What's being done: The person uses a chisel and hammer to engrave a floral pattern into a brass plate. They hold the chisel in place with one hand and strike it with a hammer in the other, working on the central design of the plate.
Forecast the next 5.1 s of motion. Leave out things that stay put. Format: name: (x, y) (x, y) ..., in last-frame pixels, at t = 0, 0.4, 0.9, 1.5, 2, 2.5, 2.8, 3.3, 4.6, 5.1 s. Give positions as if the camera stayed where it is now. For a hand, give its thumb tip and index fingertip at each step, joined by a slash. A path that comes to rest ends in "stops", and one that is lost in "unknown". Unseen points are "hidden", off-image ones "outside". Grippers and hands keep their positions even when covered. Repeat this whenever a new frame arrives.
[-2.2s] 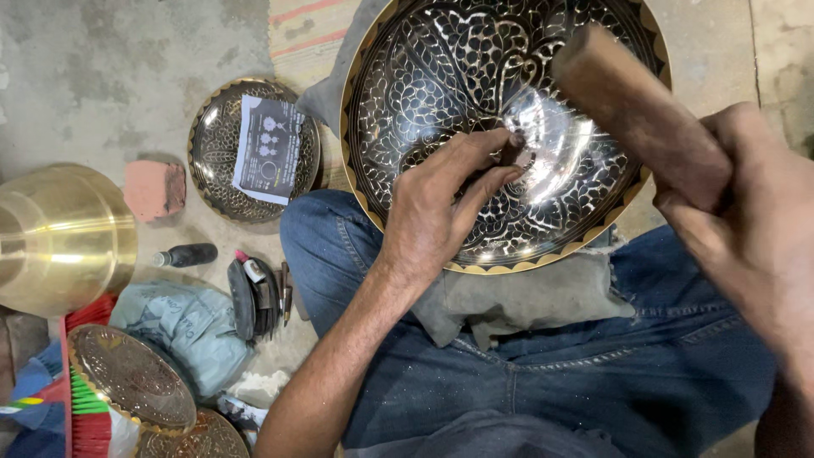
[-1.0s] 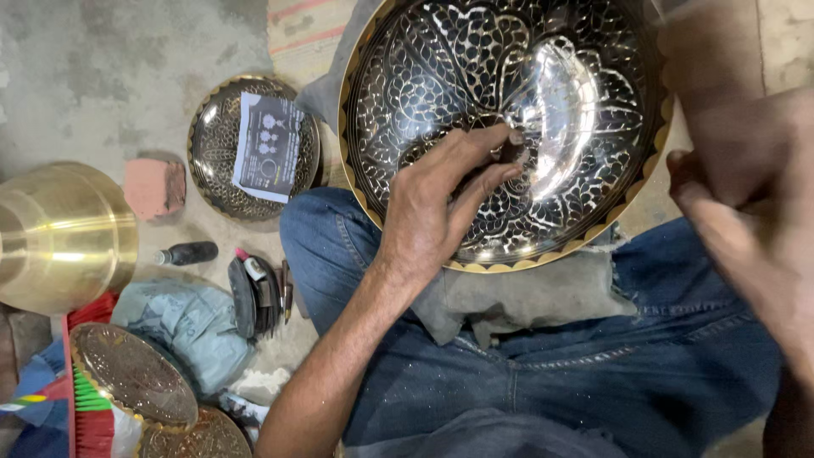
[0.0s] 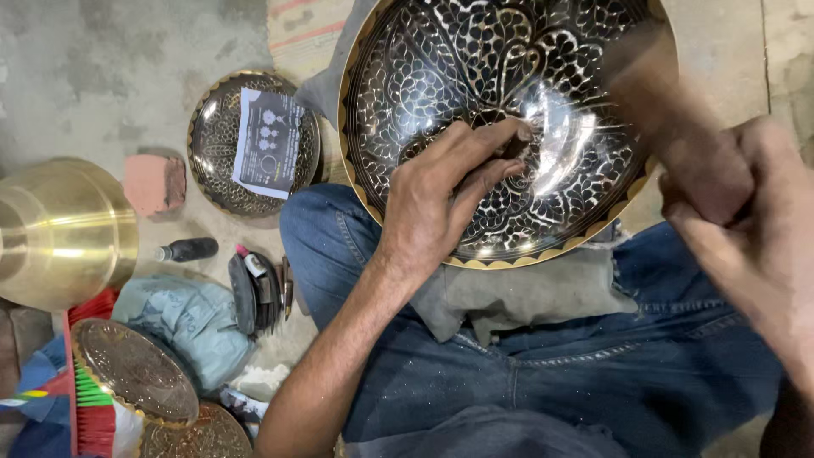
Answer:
wooden block mallet: (677, 125) (664, 127) (612, 171) (673, 128) (612, 167) (612, 140) (758, 78) (609, 150) (757, 131) (681, 156)
small metal chisel: (518, 144) (521, 142) (515, 150) (523, 143) (512, 142) (501, 141) (506, 137) (502, 141) (392, 210) (532, 163)
left hand: (512, 170)/(512, 122) (511, 170)/(514, 122) (515, 171)/(522, 123) (516, 173)/(525, 125) (512, 179)/(524, 132) (506, 170)/(502, 121) (508, 165)/(506, 121) (506, 163)/(504, 116) (421, 209)/(400, 176) (538, 182)/(536, 150)
right hand: (677, 201)/(711, 155) (670, 208)/(699, 171) (682, 227)/(688, 196) (671, 204)/(713, 168) (674, 218)/(687, 185) (683, 190)/(693, 144) (694, 159)/(725, 135) (682, 197)/(689, 166) (669, 202)/(710, 197) (661, 216)/(707, 174)

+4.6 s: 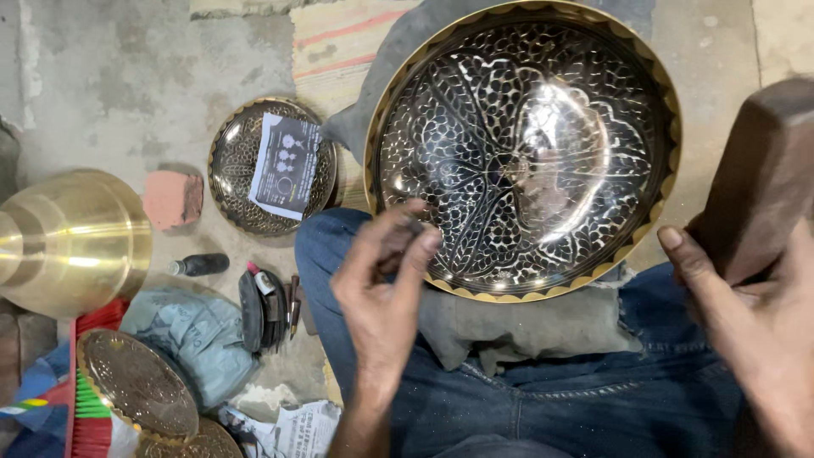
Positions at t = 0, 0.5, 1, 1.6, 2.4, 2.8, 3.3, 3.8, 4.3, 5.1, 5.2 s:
wooden block mallet: (757, 178) (684, 197) (626, 191) (656, 163) (621, 195) (623, 201) (631, 198) (641, 196) (673, 172) (676, 193) (633, 214)
small metal chisel: (404, 237) (540, 198) (525, 206) (523, 193) (518, 205) (521, 206) (531, 213) (532, 205) (536, 206) (540, 207) (534, 212)
left hand: (433, 237)/(413, 204) (546, 216)/(545, 185) (527, 219)/(522, 186) (531, 217)/(524, 186) (527, 216)/(525, 182) (527, 219)/(526, 182) (528, 229)/(530, 197) (532, 225)/(529, 188) (536, 228)/(534, 194) stops
right hand: (673, 241)/(713, 237) (665, 254)/(709, 216) (685, 223)/(693, 178) (688, 200)/(705, 150) (700, 224)/(709, 187) (700, 230)/(710, 200) (695, 233)/(699, 183) (704, 231)/(710, 186) (699, 228)/(711, 184) (695, 243)/(710, 206) (716, 258)/(709, 220)

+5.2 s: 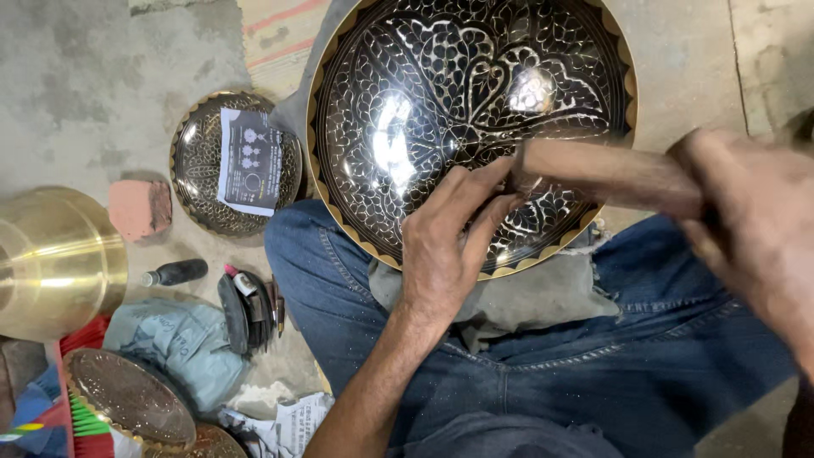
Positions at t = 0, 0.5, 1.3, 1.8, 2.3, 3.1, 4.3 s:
wooden block mallet: (610, 176) (612, 182) (614, 195) (609, 202) (663, 193) (606, 220) (576, 178)
small metal chisel: (509, 183) (507, 185) (514, 185) (513, 191) (523, 188) (517, 198) (471, 195)
left hand: (511, 202)/(507, 164) (515, 202)/(510, 158) (517, 206)/(516, 159) (519, 212)/(520, 162) (515, 215)/(521, 170) (518, 217)/(529, 170) (482, 208)/(470, 176)
right hand: (695, 212)/(685, 174) (681, 214)/(675, 172) (667, 240)/(677, 206) (653, 245)/(667, 203) (659, 239)/(698, 207) (643, 259)/(659, 223) (646, 189)/(636, 145)

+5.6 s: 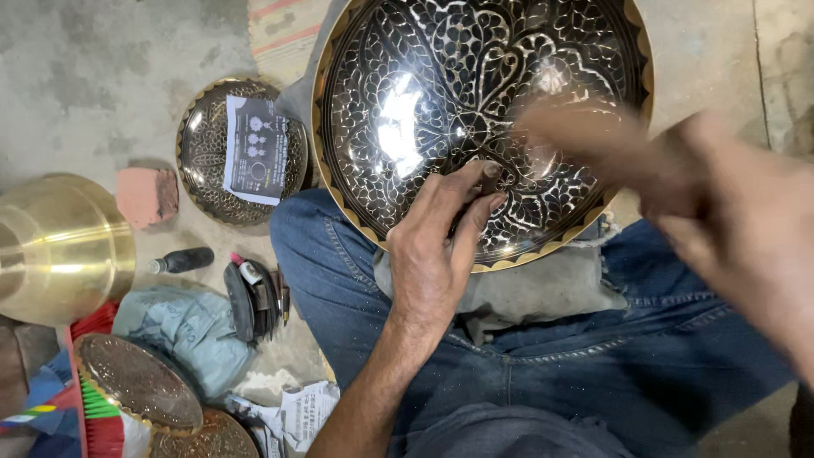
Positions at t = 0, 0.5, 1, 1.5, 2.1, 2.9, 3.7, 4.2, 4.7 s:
wooden block mallet: (608, 150) (589, 181) (615, 159) (587, 192) (611, 178) (629, 190) (657, 159) (597, 203) (603, 188)
left hand: (492, 202)/(482, 163) (490, 204)/(479, 167) (494, 206)/(486, 170) (492, 204)/(488, 168) (495, 207)/(486, 171) (498, 207)/(490, 167) (501, 212)/(497, 169) (493, 210)/(481, 171) (492, 210)/(484, 172)
right hand: (654, 205)/(665, 148) (666, 213)/(657, 176) (653, 212)/(668, 161) (659, 237)/(666, 200) (649, 240)/(680, 197) (650, 233)/(671, 198) (659, 224)/(687, 192) (647, 250)/(649, 190) (656, 230)/(653, 182)

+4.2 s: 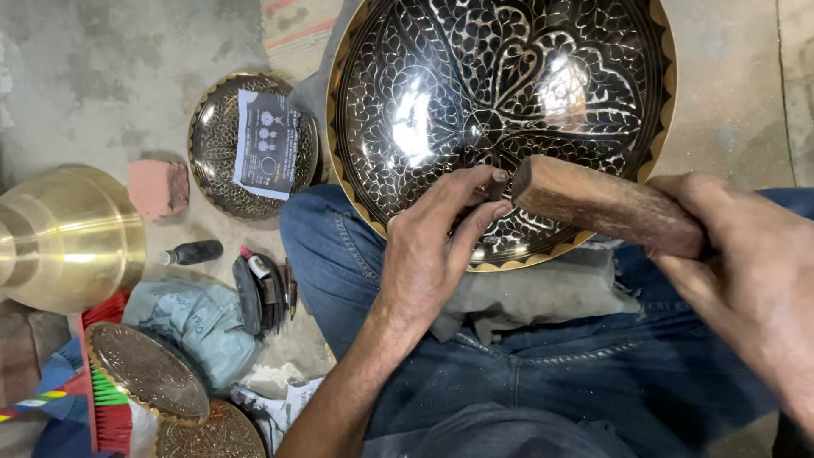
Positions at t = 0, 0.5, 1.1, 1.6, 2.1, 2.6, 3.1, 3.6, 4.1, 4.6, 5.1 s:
wooden block mallet: (608, 205) (614, 190) (616, 196) (649, 162) (596, 201) (593, 199) (594, 207) (641, 194) (683, 177) (644, 201) (596, 218)
small metal chisel: (493, 186) (499, 185) (500, 185) (504, 186) (501, 190) (497, 192) (497, 191) (508, 188) (508, 189) stops
left hand: (502, 210)/(491, 170) (501, 209)/(494, 171) (501, 206)/(494, 166) (506, 212)/(500, 170) (505, 210)/(498, 167) (501, 212)/(495, 169) (503, 213)/(497, 170) (505, 210)/(502, 165) (505, 214)/(505, 168) stops
right hand: (658, 254)/(661, 192) (668, 234)/(666, 184) (662, 242)/(663, 194) (655, 235)/(685, 189) (656, 256)/(664, 219) (646, 244)/(658, 209) (644, 256)/(652, 217) (661, 242)/(684, 204) (644, 229)/(700, 198) (639, 263)/(674, 228) (636, 267)/(656, 235)

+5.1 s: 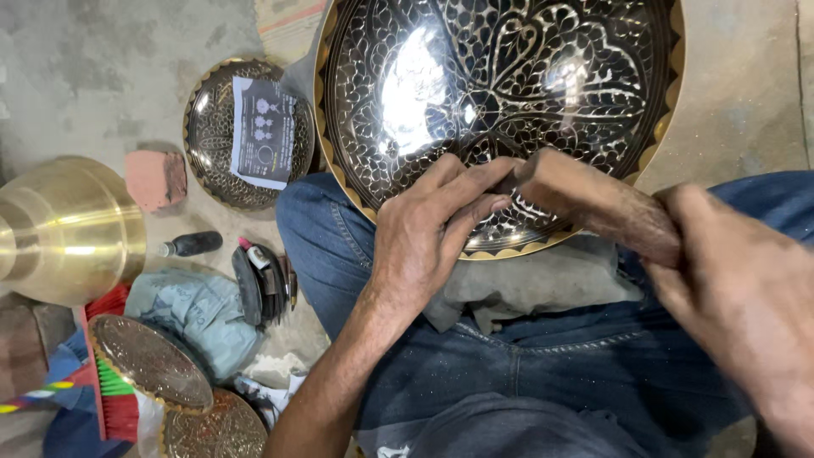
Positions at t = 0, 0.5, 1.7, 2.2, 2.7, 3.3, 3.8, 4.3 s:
wooden block mallet: (600, 205) (652, 168) (586, 157) (611, 109) (596, 116) (595, 157) (590, 157) (617, 119)
small metal chisel: (509, 182) (493, 180) (479, 167) (478, 163) (481, 159) (474, 170) (482, 166) (491, 161)
large engraved black and brass plate: (499, 94) (499, 94) (577, 82) stops
left hand: (505, 203)/(512, 154) (491, 201)/(497, 169) (491, 186)/(474, 150) (486, 183)/(467, 147) (489, 182)/(471, 148) (489, 182)/(474, 147) (488, 184)/(475, 152) (499, 184)/(484, 147)
right hand: (641, 254)/(662, 221) (665, 217)/(702, 165) (663, 215)/(649, 124) (671, 158)/(673, 92) (672, 178)/(681, 124) (687, 198)/(681, 145) (678, 200)/(666, 148) (666, 206)/(682, 152)

